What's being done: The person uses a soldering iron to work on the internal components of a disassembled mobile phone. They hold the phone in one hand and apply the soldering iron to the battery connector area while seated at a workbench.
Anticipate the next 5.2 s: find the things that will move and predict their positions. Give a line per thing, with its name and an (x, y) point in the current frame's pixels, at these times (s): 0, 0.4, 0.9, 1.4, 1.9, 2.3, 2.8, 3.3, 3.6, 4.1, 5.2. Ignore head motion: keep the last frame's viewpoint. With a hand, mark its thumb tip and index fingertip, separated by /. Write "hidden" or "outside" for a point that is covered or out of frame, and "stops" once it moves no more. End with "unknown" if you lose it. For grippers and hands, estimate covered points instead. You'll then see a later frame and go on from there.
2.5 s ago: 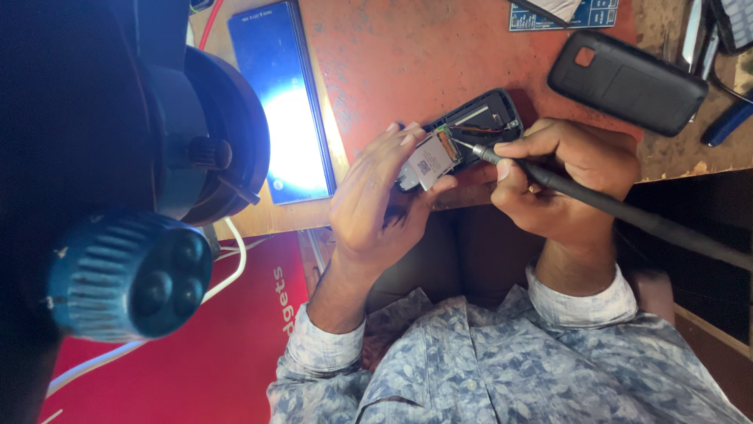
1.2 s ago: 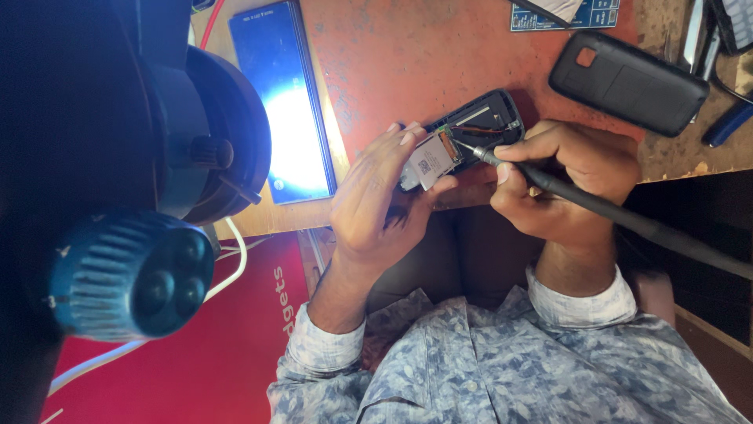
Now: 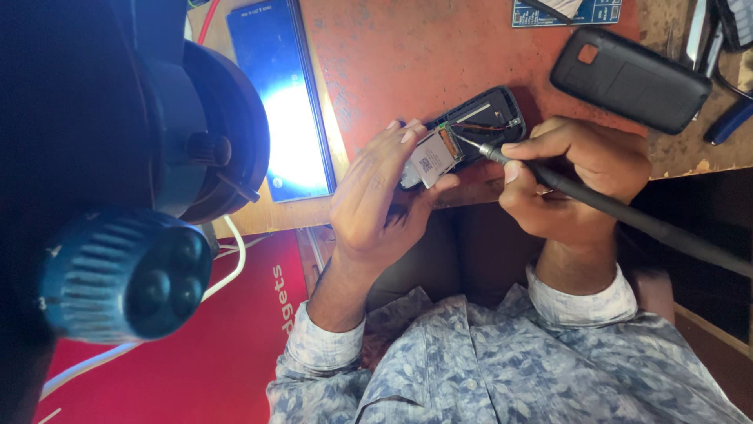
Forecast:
soldering iron: (584, 194) (584, 196) (577, 196) (577, 201) (578, 200) (579, 201) (600, 188) (623, 169) (656, 178) (581, 186) (641, 183)
disassembled black phone body: (469, 133) (470, 134) (468, 136) (468, 138) (468, 140) (468, 140) (463, 153) (463, 153) (462, 147) (490, 139) (498, 101)
small LCD module with orange flex connector: (434, 158) (435, 158) (436, 163) (438, 166) (439, 169) (437, 169) (417, 162) (381, 132) (391, 117) stops
yellow phone battery: hidden hidden hidden hidden hidden hidden hidden hidden hidden (489, 175) (532, 179)
left hand: (455, 176)/(413, 130) (453, 175)/(413, 130) (455, 180)/(421, 139) (457, 180)/(425, 138) (456, 182)/(425, 142) (456, 181)/(423, 143) (431, 168)/(388, 128) (457, 176)/(403, 109) (467, 180)/(447, 105) (464, 159)/(483, 109) (480, 123)/(434, 65)
right hand: (508, 157)/(518, 148) (507, 159)/(517, 148) (503, 151)/(514, 147) (501, 154)/(512, 151) (501, 157)/(515, 152) (503, 158)/(515, 152) (543, 141)/(551, 135) (612, 124)/(620, 99) (671, 164)/(656, 111) (460, 251)/(561, 184) (528, 196)/(620, 163)

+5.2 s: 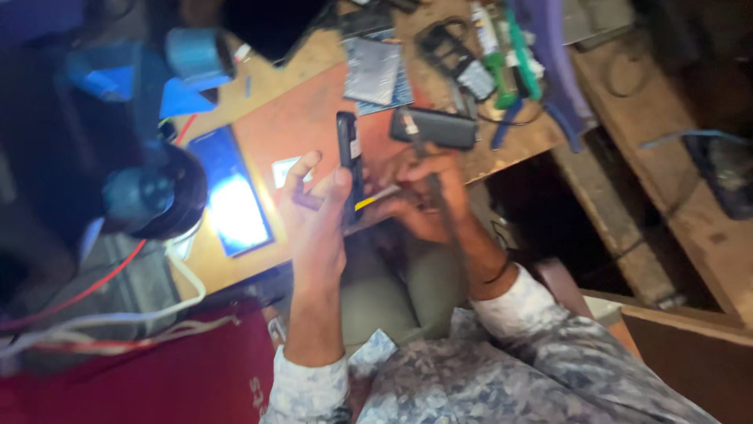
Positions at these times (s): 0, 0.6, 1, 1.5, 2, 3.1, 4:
soldering iron: (433, 185) (446, 151) (441, 164) (427, 178) (407, 187) (387, 180) (423, 208)
disassembled black phone body: (349, 165) (356, 180) (338, 179) (338, 179) (338, 179) (335, 187) (336, 181)
small LCD module with orange flex connector: (286, 172) (286, 172) (286, 172) (271, 182) (328, 213) (319, 205) (319, 197)
yellow phone battery: (374, 198) (433, 113) (431, 147) (426, 158) stops
black phone back cover: (435, 128) (435, 128) (416, 120) (420, 123) (426, 133) stops
left hand: (344, 179)/(317, 157) (371, 201)/(336, 156) (296, 196)/(260, 148) (287, 190)/(259, 164) (354, 237)/(318, 213) (339, 218)/(304, 187) (339, 212)/(305, 183)
right hand: (383, 212)/(412, 176) (435, 137)/(427, 132) (424, 160)/(416, 140) (372, 195)/(397, 155) (355, 202)/(371, 175) (355, 206)/(349, 166) (386, 193)/(385, 188)

